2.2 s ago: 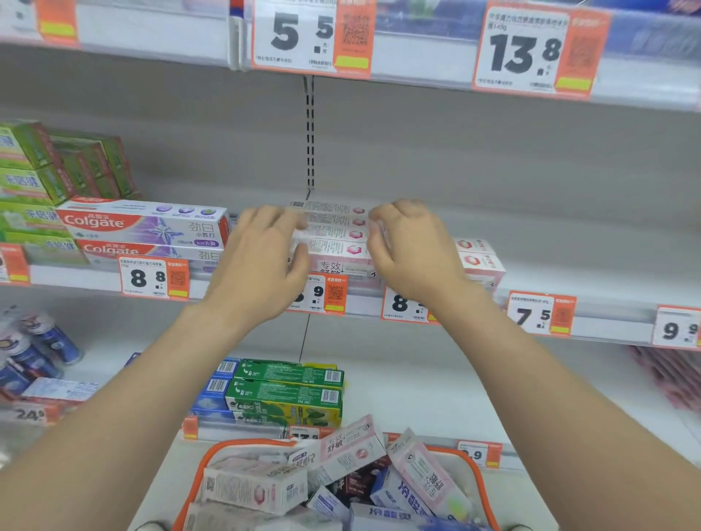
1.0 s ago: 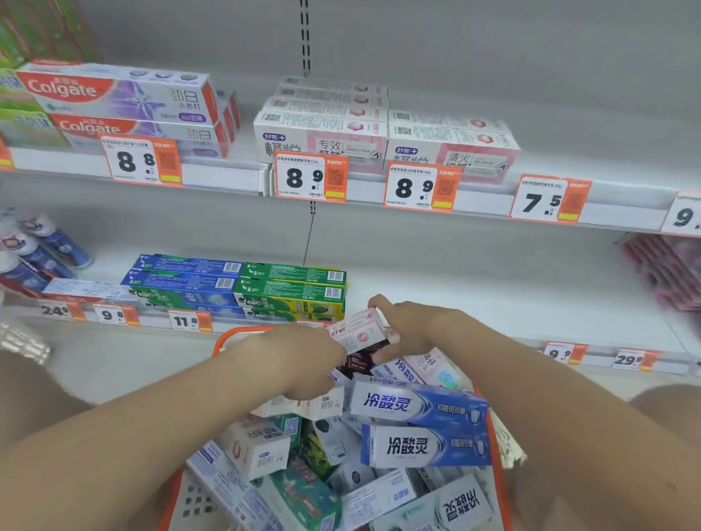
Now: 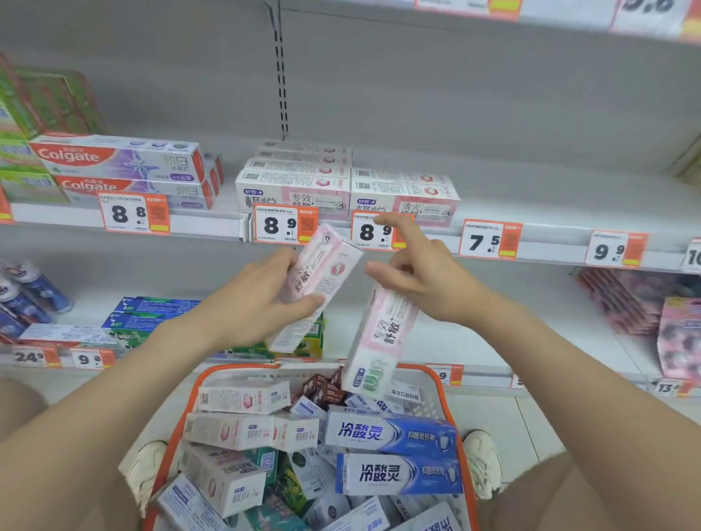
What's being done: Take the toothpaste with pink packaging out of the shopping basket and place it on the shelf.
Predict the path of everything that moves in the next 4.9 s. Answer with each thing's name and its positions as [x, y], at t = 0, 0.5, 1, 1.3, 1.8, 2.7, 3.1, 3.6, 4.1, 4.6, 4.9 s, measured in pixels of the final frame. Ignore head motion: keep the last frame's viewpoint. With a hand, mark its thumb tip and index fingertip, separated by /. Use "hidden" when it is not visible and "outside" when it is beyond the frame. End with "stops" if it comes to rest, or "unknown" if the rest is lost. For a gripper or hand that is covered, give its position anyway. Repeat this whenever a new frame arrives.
pink and white sensitive toothpaste box: [315, 285] [300, 260] [305, 122] [324, 124] [305, 124] [304, 114] stops
pink and white sensitive toothpaste box: [381, 337] [364, 294] [397, 155] [418, 142] [342, 137] [305, 140] [304, 140] [302, 134] stops
pink and white sensitive toothpaste box: [230, 430] [230, 430] [230, 430] [230, 430] [230, 430] [230, 430] [230, 430] [230, 430] [242, 429] [236, 409] [256, 371]
pink and white gum-care toothpaste box: [294, 434] [294, 434] [294, 434] [294, 434] [294, 434] [294, 434] [294, 434] [294, 434] [289, 432] [284, 403] [304, 354]
left hand: [322, 302]/[303, 276] [324, 286]/[284, 249] [310, 143]/[288, 88] [306, 127]/[316, 99] [260, 114]/[266, 94] [257, 117]/[269, 125] [259, 119]/[267, 130] [301, 248]/[309, 250] [235, 467]/[272, 380] [243, 398]/[254, 378] [260, 309]/[279, 298]
right hand: [368, 266]/[373, 227] [392, 205]/[379, 248] [452, 135]/[442, 160] [457, 124]/[458, 142] [382, 119]/[378, 113] [351, 143]/[353, 124] [349, 148]/[350, 140] [339, 289]/[324, 298] [298, 450]/[299, 400] [286, 405]/[307, 393] [311, 284]/[314, 313]

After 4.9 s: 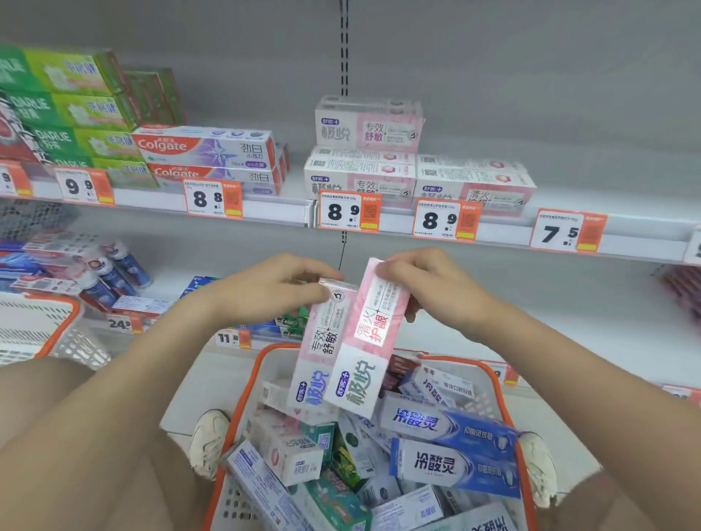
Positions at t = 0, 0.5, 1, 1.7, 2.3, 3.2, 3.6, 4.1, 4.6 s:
pink and white sensitive toothpaste box: [321, 350] [325, 253] [342, 120] [377, 141] [366, 137] stops
pink and white gum-care toothpaste box: [370, 337] [433, 204] [530, 108] [468, 146] [474, 151] stops
pink and white sensitive toothpaste box: [279, 397] [279, 397] [279, 397] [279, 397] [279, 397] [279, 397] [311, 406] [272, 414] [378, 326]
pink and white gum-care toothpaste box: [285, 447] [285, 447] [285, 447] [285, 447] [285, 447] [285, 447] [298, 460] [304, 397] [341, 345]
left hand: [328, 292]/[344, 282] [336, 197]/[349, 193] [389, 123]/[415, 91] [349, 143]/[346, 98] [313, 141]/[314, 127] [309, 373]/[332, 366] [278, 507]/[345, 411] [309, 399]/[335, 354] [327, 299]/[353, 267]
right hand: [379, 270]/[381, 298] [487, 150]/[471, 141] [574, 101]/[587, 88] [508, 138]/[493, 137] [406, 148]/[427, 138] [384, 390]/[392, 385] [384, 423]/[383, 422] [384, 389]/[397, 390] [368, 317]/[363, 286]

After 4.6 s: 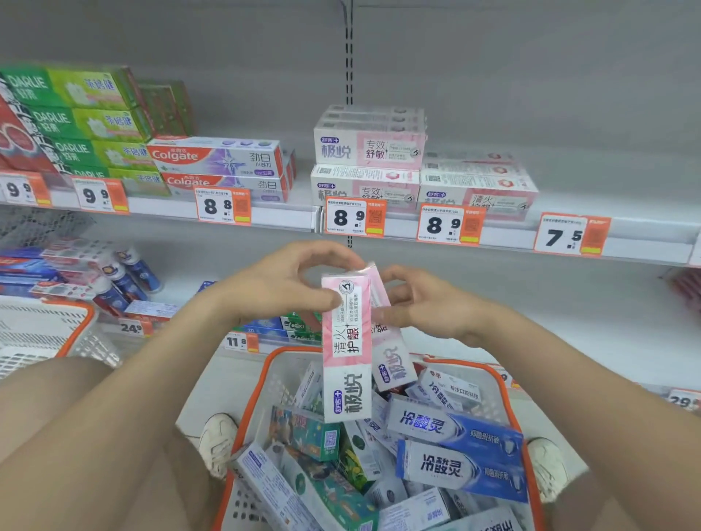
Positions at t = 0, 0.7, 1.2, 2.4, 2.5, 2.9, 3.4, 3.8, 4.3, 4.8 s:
pink and white sensitive toothpaste box: [383, 328] [423, 228] [390, 139] [372, 152] [375, 153] [369, 156] [363, 157] stops
pink and white gum-care toothpaste box: [347, 347] [346, 280] [347, 249] [473, 166] [525, 135] [501, 144] [484, 164] stops
left hand: [334, 303]/[359, 271] [354, 243]/[344, 223] [349, 211]/[353, 180] [377, 190]/[377, 186] [370, 195]/[360, 161] [341, 169]/[310, 137] [336, 163]/[320, 142] [346, 183]/[323, 150] stops
right hand: [374, 321]/[369, 290] [436, 207]/[444, 153] [423, 133]/[449, 107] [505, 156]/[538, 140] [560, 133]/[591, 117] [534, 136]/[563, 119] [523, 170]/[542, 146] [509, 189]/[540, 147] [505, 188]/[525, 166] [505, 191]/[523, 177]

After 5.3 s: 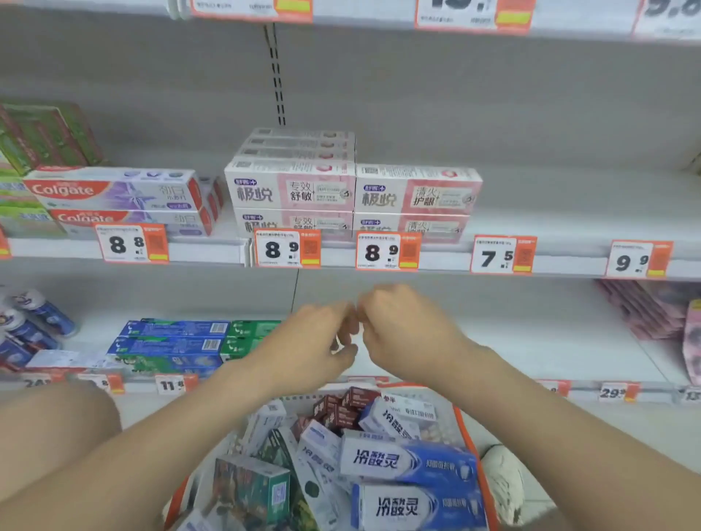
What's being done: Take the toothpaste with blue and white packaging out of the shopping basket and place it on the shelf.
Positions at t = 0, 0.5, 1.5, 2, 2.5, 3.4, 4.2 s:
blue and white toothpaste box: [409, 462] [409, 462] [487, 415] [515, 337] [609, 215] [516, 200] [516, 200]
blue and white toothpaste box: [418, 508] [418, 508] [481, 449] [513, 417] [492, 338] [551, 253] [539, 222]
left hand: [351, 347]/[354, 333] outside/[375, 427] [449, 461]/[402, 373] [455, 341]/[446, 333] [482, 283]/[469, 273] [503, 225]/[499, 221] [494, 277]/[494, 237]
right hand: [378, 325]/[359, 325] outside/[413, 448] [483, 482]/[487, 402] [490, 329]/[500, 346] [584, 233]/[590, 197] [543, 227]/[522, 224] [518, 204]/[498, 191]

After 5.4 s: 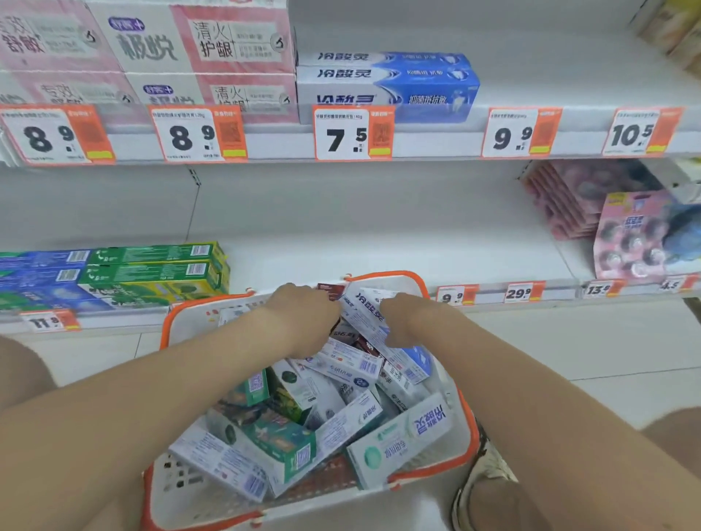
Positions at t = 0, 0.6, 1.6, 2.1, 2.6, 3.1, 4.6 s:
pink and white sensitive toothpaste box: [53, 36] [53, 36] [53, 36] [53, 36] [53, 36] [53, 36] [7, 29]
blue and white toothpaste box: [386, 332] [386, 260] [399, 40] [407, 43] [401, 49] [393, 44] [393, 47]
left hand: [318, 319]/[323, 313] [350, 280]/[343, 252] [308, 151]/[292, 76] [341, 88]/outside [342, 70]/[343, 20] [316, 74]/outside outside
right hand: [392, 332]/[394, 326] [356, 273]/[365, 239] [385, 48]/[373, 10] [471, 90]/[485, 48] [468, 93]/[462, 94] [466, 89]/[484, 62] [193, 87]/[142, 11]

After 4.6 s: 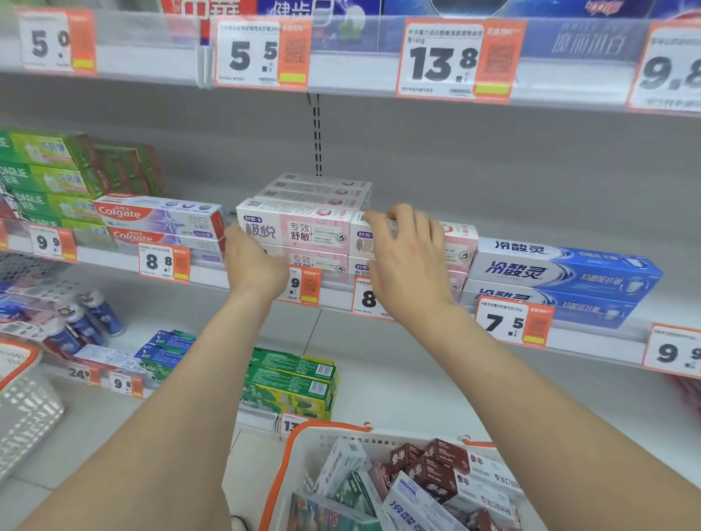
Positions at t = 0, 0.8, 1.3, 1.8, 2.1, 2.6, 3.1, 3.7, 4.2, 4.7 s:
white and green toothpaste box: outside outside outside outside outside outside [597, 487] [650, 457] outside outside
white and green toothpaste box: hidden hidden outside [368, 522] [409, 523] outside stops
left hand: [273, 265]/[255, 239] outside outside [442, 508]/[447, 488] [501, 505]/[497, 491] outside [514, 463]/[494, 429] [522, 409]/[512, 391] [603, 390]/[543, 382] [640, 341]/[576, 350]
right hand: [395, 273]/[381, 229] outside outside outside outside outside [594, 517]/[591, 465] [646, 412]/[633, 428] outside outside

